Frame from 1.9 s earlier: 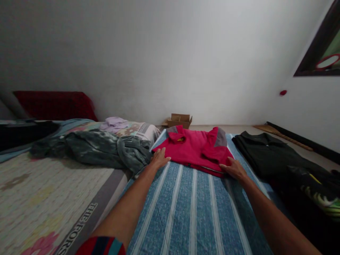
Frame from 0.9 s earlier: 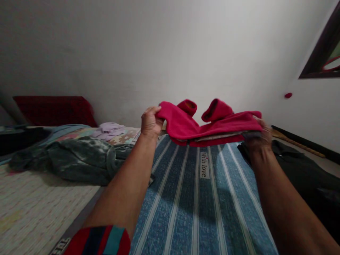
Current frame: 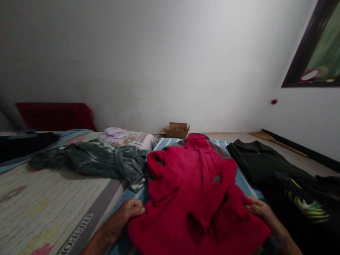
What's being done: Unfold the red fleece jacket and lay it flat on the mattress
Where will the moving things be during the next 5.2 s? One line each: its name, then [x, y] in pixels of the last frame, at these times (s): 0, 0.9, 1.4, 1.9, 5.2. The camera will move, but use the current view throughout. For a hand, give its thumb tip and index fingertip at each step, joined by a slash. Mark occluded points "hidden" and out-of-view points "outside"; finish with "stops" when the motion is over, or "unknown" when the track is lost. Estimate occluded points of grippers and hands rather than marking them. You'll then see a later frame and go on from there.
red fleece jacket: [195, 193] [200, 205] [200, 211] [203, 224] [184, 178]
left hand: [145, 210]/[135, 215] [153, 213]/[150, 215] [147, 218]/[148, 208] [142, 221]/[148, 211] [135, 231]/[146, 221]

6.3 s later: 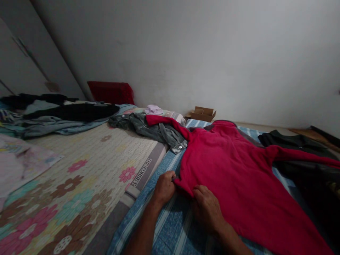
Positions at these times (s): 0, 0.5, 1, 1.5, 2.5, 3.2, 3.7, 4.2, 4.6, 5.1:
red fleece jacket: [231, 176] [231, 177] [233, 171] [230, 157] [230, 157] [238, 167] [236, 165] [236, 166] [238, 168] [235, 179]
left hand: [176, 182]/[175, 184] [163, 191]/[168, 187] [163, 189]/[165, 188] unknown
right hand: [198, 198]/[192, 199] [200, 209]/[191, 199] [216, 222]/[213, 197] [239, 155]/[237, 157] [240, 199]/[241, 203] [260, 225]/[248, 220] [257, 227]/[245, 218] [256, 221]/[247, 216] [260, 221]/[251, 217] outside

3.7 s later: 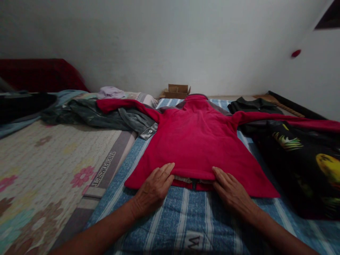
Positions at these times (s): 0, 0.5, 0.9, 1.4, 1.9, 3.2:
red fleece jacket: [198, 142] [196, 143] [196, 144] [194, 156] [194, 157] [200, 158]
left hand: [166, 183]/[174, 179] [166, 182]/[173, 178] [165, 183]/[171, 181] [163, 209]/[168, 209] [156, 207]/[162, 210] [156, 206]/[161, 209]
right hand: [220, 189]/[212, 184] [219, 185]/[212, 183] [220, 185]/[214, 184] [226, 218]/[212, 216] [225, 219]/[214, 219] [210, 203]/[214, 209]

